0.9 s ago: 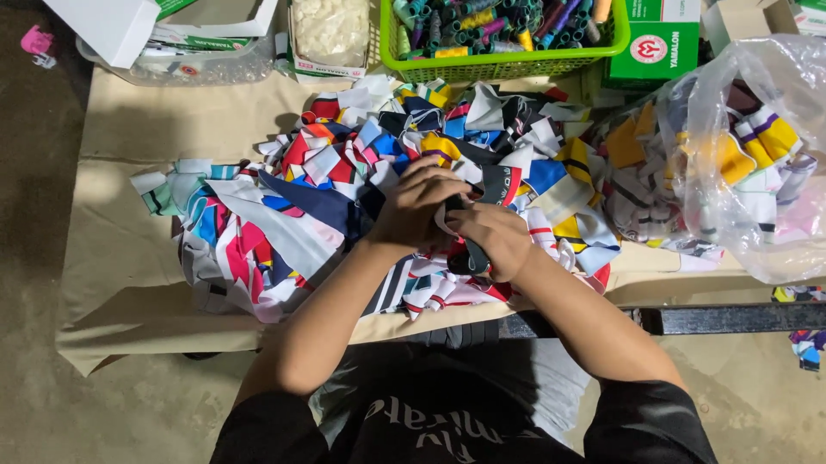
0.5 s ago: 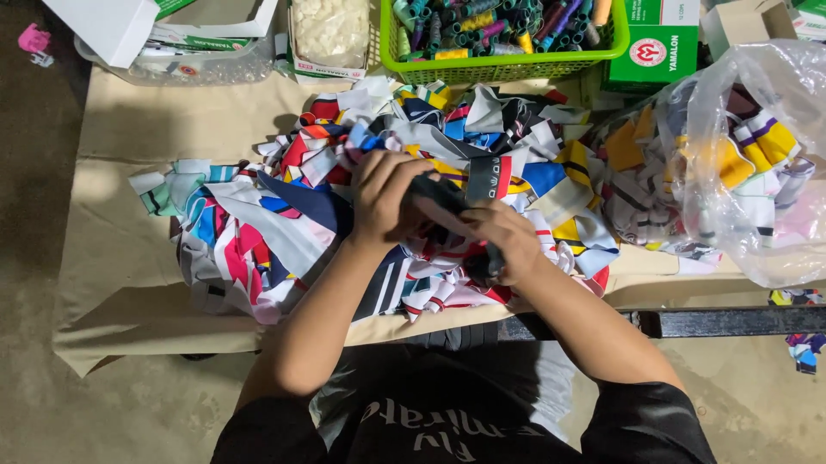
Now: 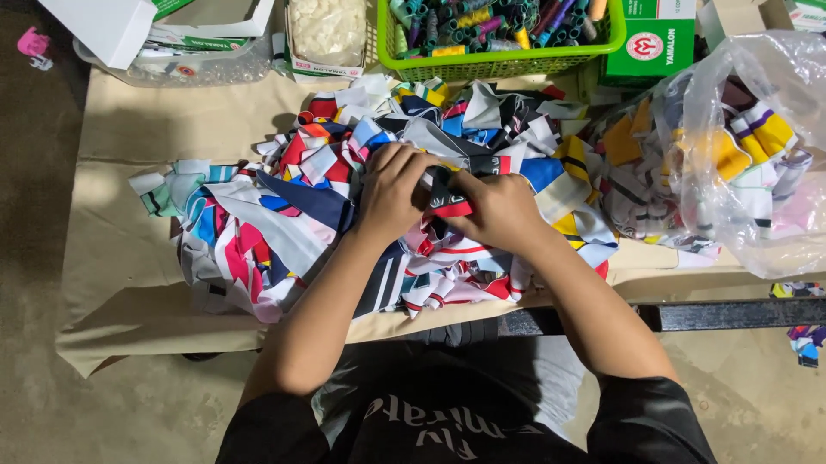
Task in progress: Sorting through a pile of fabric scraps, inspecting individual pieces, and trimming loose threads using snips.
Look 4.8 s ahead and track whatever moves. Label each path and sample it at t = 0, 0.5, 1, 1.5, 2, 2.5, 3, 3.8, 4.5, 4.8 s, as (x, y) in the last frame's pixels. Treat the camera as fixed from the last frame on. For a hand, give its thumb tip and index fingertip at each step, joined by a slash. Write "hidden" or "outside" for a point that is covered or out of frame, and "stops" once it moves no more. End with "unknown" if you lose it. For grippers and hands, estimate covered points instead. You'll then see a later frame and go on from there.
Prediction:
black and red fabric strip with white symbols: (454, 189) (479, 195) (470, 196) (461, 202) (429, 176) (454, 203) (471, 175) (465, 171) (448, 177) (439, 166)
left hand: (440, 180)/(439, 161) (445, 185)/(438, 169) (414, 166)/(431, 149) (411, 164)/(418, 148) (381, 152)/(392, 145) (424, 169)/(433, 167) (414, 161)/(419, 159) (391, 135)/(392, 133) (376, 134)/(378, 127) (384, 133)/(385, 130)
right hand: (437, 211)/(452, 187) (518, 239)/(526, 231) (529, 224)/(527, 190) (508, 185)/(523, 146) (464, 191)/(449, 187) (470, 187)/(460, 199) (520, 134)/(503, 130) (511, 108)/(513, 126) (464, 150)/(471, 152) (453, 174)/(465, 157)

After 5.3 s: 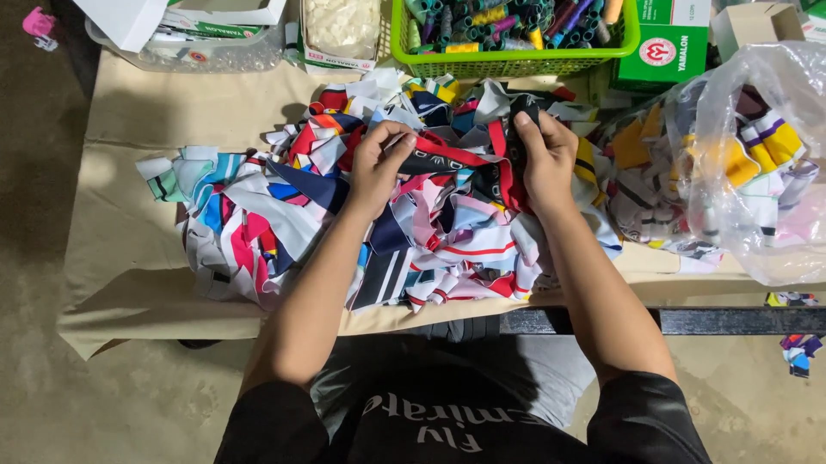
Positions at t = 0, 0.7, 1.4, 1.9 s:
black and red fabric strip with white symbols: (478, 160) (502, 162) (492, 170) (450, 183)
left hand: (412, 135)/(413, 134) (419, 150)/(431, 136) (391, 139)/(402, 133) (398, 141)/(415, 128)
right hand: (522, 118)/(520, 142) (541, 116)/(546, 77) (531, 123)/(522, 119) (451, 184)/(445, 164)

